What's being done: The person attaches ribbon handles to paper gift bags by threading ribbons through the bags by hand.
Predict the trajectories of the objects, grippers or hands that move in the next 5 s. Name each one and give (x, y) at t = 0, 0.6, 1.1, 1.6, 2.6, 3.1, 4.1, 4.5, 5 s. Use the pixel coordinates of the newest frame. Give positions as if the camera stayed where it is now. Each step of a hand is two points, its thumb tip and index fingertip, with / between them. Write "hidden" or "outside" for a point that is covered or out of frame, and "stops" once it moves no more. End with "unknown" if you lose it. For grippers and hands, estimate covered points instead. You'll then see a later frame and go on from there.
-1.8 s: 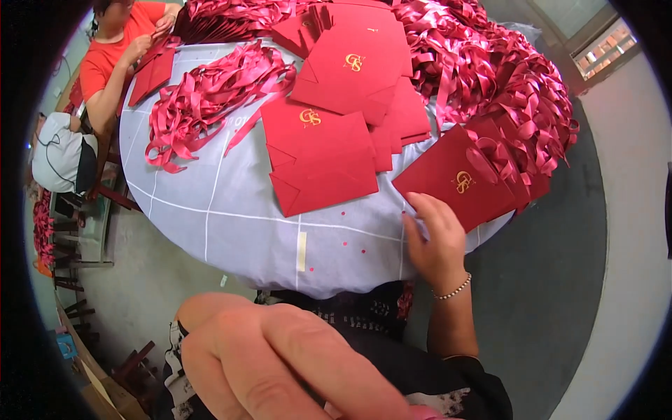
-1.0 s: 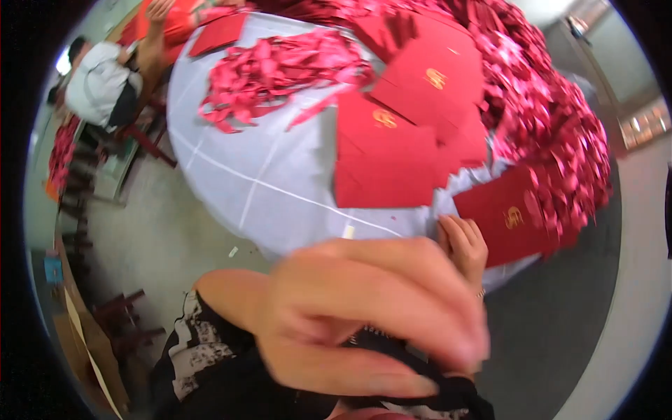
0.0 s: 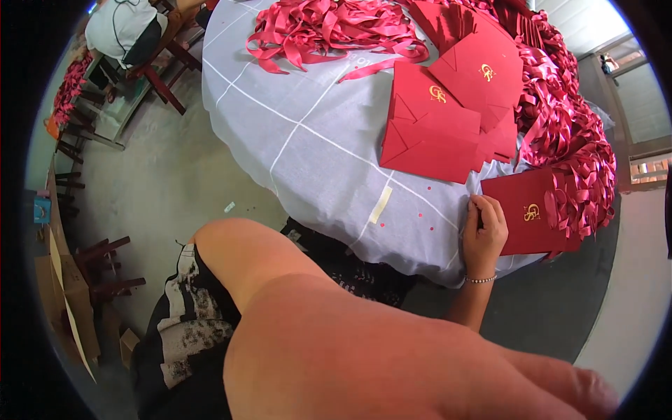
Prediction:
red paper gift bag with gold logo: (430, 128) (430, 128) (430, 128) (430, 128) (429, 127) (436, 125) (433, 121) (435, 127) (414, 123)
left hand: (221, 388)/(482, 392) (113, 376)/(480, 409) outside (454, 178)/(477, 151) (407, 151)/(414, 117) (419, 151)/(424, 109) (410, 151)/(427, 110) (414, 145)/(421, 114) (396, 105)/(395, 91)
right hand: (474, 204)/(475, 199) (477, 205)/(477, 199) (466, 203)/(468, 198) (466, 209)/(468, 203) (508, 166)/(507, 161) (513, 136)/(515, 133) (399, 176)/(406, 175) (406, 184)/(411, 183) (395, 182)/(402, 180)

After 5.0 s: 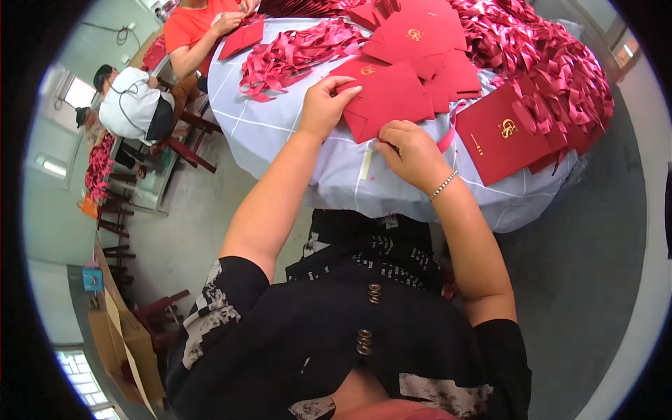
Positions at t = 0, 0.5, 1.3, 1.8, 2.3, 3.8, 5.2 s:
red paper gift bag with gold logo: (382, 99) (351, 92) (292, 60) (386, 119) (391, 129) (393, 158) (397, 161)
pink satin ribbon: (447, 136) (457, 129) (413, 150) (444, 150) (451, 115) (447, 131) (381, 121)
left hand: (360, 91)/(357, 82) (323, 78)/(322, 74) (263, 80)/(264, 76) (362, 131)/(358, 120) (367, 114)/(355, 85) (355, 134)/(359, 120) (360, 141)/(369, 122)
right hand: (378, 147)/(385, 145) (392, 129)/(398, 129) (410, 118)/(406, 121) (456, 111)/(448, 104) (407, 124)/(403, 112) (374, 134)/(375, 130) (380, 128)/(379, 109)

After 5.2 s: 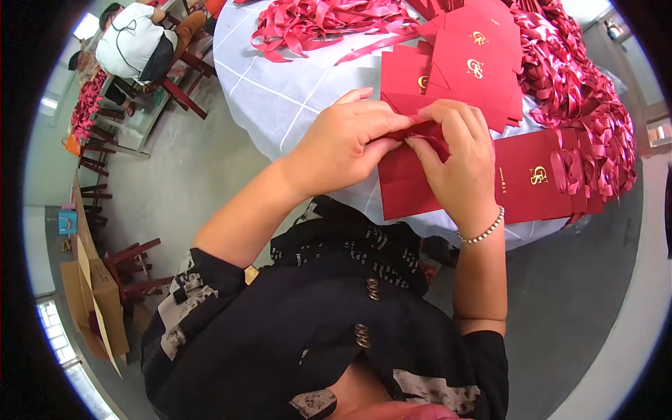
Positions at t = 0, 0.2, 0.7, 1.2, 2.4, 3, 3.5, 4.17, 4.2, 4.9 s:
red paper gift bag with gold logo: (418, 168) (419, 168) (424, 180) (425, 172) (402, 170) (396, 189) (387, 199) (387, 201) (387, 202) (382, 209)
pink satin ribbon: (422, 128) (423, 134) (452, 185) (434, 145) (449, 160) (415, 188) (397, 191) (400, 193) (400, 193) (408, 177)
left hand: (391, 143)/(407, 125) (398, 142)/(407, 118) (398, 155)/(405, 146) (393, 141)/(396, 122) (411, 131)/(404, 122) (405, 153)/(411, 144) (397, 161)/(413, 147) (398, 165)/(411, 153) (399, 165)/(410, 154) (406, 161)/(403, 157)
right hand: (418, 136)/(426, 116) (423, 143)/(431, 125) (419, 135)/(428, 129) (424, 67)/(441, 66) (501, 180)/(506, 176) (480, 182)/(477, 170) (426, 175)/(427, 172) (422, 174)/(424, 173) (421, 175)/(423, 172) (416, 174)/(418, 176)

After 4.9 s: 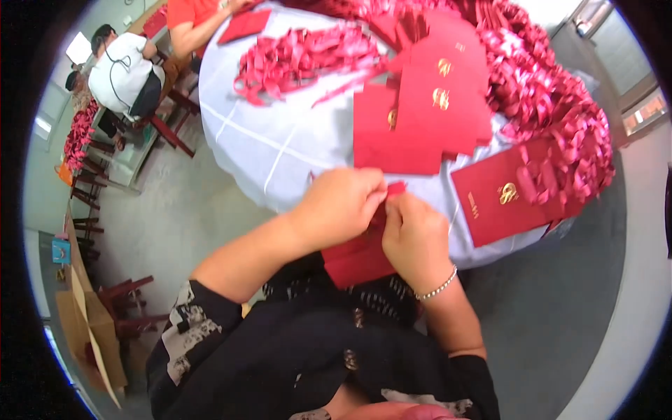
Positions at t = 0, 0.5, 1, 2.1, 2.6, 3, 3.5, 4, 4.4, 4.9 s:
red paper gift bag with gold logo: (362, 241) (364, 234) (386, 225) (399, 282) (386, 289) (384, 283) (387, 266) (377, 199) stops
pink satin ribbon: (384, 210) (394, 208) (401, 236) (400, 240) (385, 291) (390, 218) (408, 177) (380, 173) (394, 171) (391, 173)
left hand: (381, 195)/(378, 192) (381, 196)/(386, 184) (377, 209)/(393, 184) (379, 311)/(384, 303) (371, 276)/(390, 261) (380, 291)/(395, 253) (356, 247)/(361, 222) (349, 174)/(348, 172) (356, 172)/(346, 159) (352, 186)/(338, 158)
right hand: (392, 206)/(393, 208) (390, 209)/(396, 205) (409, 191)/(419, 172) (381, 201)/(379, 192) (362, 213)/(358, 206) (409, 181)/(400, 179) (391, 207)/(369, 179) (457, 162)/(475, 141) (509, 118)/(511, 120) (517, 101)/(511, 99)

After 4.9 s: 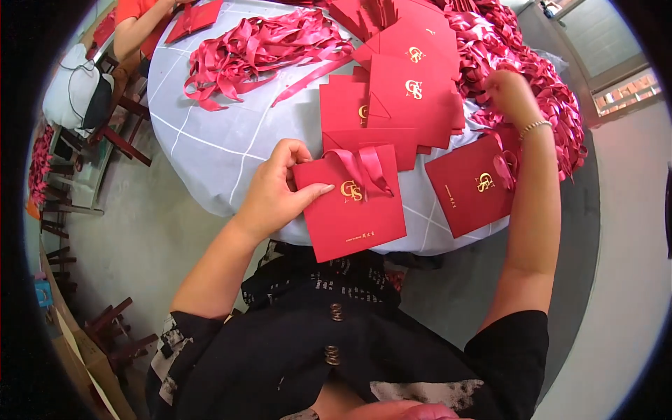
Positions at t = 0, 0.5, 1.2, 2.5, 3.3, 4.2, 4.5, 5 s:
red paper gift bag with gold logo: (352, 203) (351, 204) (354, 204) (353, 202) (355, 207) (353, 214) (358, 215) (360, 212)
pink satin ribbon: (364, 170) (364, 170) (366, 171) (374, 173) (377, 176) (380, 126) (375, 128) (372, 127)
pink satin ribbon: hidden hidden hidden (406, 181) (404, 190) (357, 167) (369, 162) (350, 184)
left hand: (326, 189)/(308, 160) (326, 188)/(309, 160) (330, 187)/(315, 160) (312, 118)/(299, 142) (325, 192)/(321, 162) (326, 187)/(336, 161) (328, 198)/(331, 176) (329, 192)/(332, 172)
right hand: (490, 88)/(484, 86) (487, 87)/(485, 86) (482, 91)/(483, 95) (417, 198)/(437, 181) (390, 168)/(395, 177) (358, 190)/(364, 189) (372, 172)/(365, 160) (354, 193)/(355, 186)

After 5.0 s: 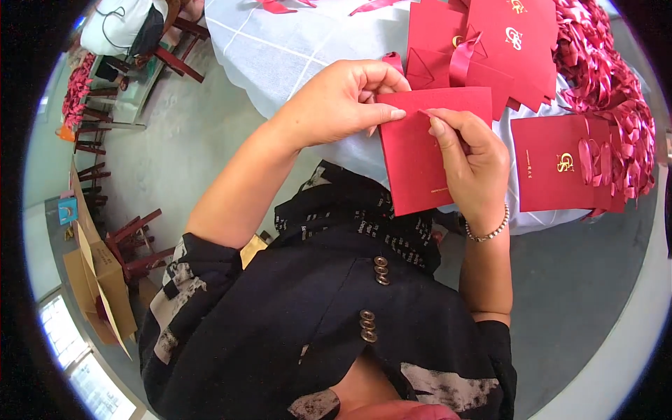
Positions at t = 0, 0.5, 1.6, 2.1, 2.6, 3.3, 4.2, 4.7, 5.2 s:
red paper gift bag with gold logo: (430, 150) (426, 153) (429, 155) (440, 161) (451, 159) (405, 118) (402, 120) (403, 123) (405, 137)
pink satin ribbon: (462, 61) (461, 62) (469, 73) (453, 67) (427, 57) (420, 36) (414, 45) (420, 53) (425, 61)
pink satin ribbon: (428, 113) (415, 113) (422, 126) (435, 130) (466, 178) (400, 132) (441, 128) (457, 116) (457, 121)
left hand: (402, 117)/(409, 97) (402, 121)/(410, 104) (400, 122)/(420, 99) (408, 132)/(430, 108) (414, 133)/(422, 104) (378, 61)/(374, 45) (412, 62)/(404, 66) (410, 64)/(402, 72) (421, 94)/(417, 84)
right hand: (432, 124)/(433, 117) (421, 120)/(431, 126) (411, 132)/(429, 136) (441, 133)/(456, 102) (432, 103)/(447, 94) (431, 160)/(450, 138) (488, 174)/(495, 167) (543, 191)/(544, 162) (522, 129)/(519, 124)

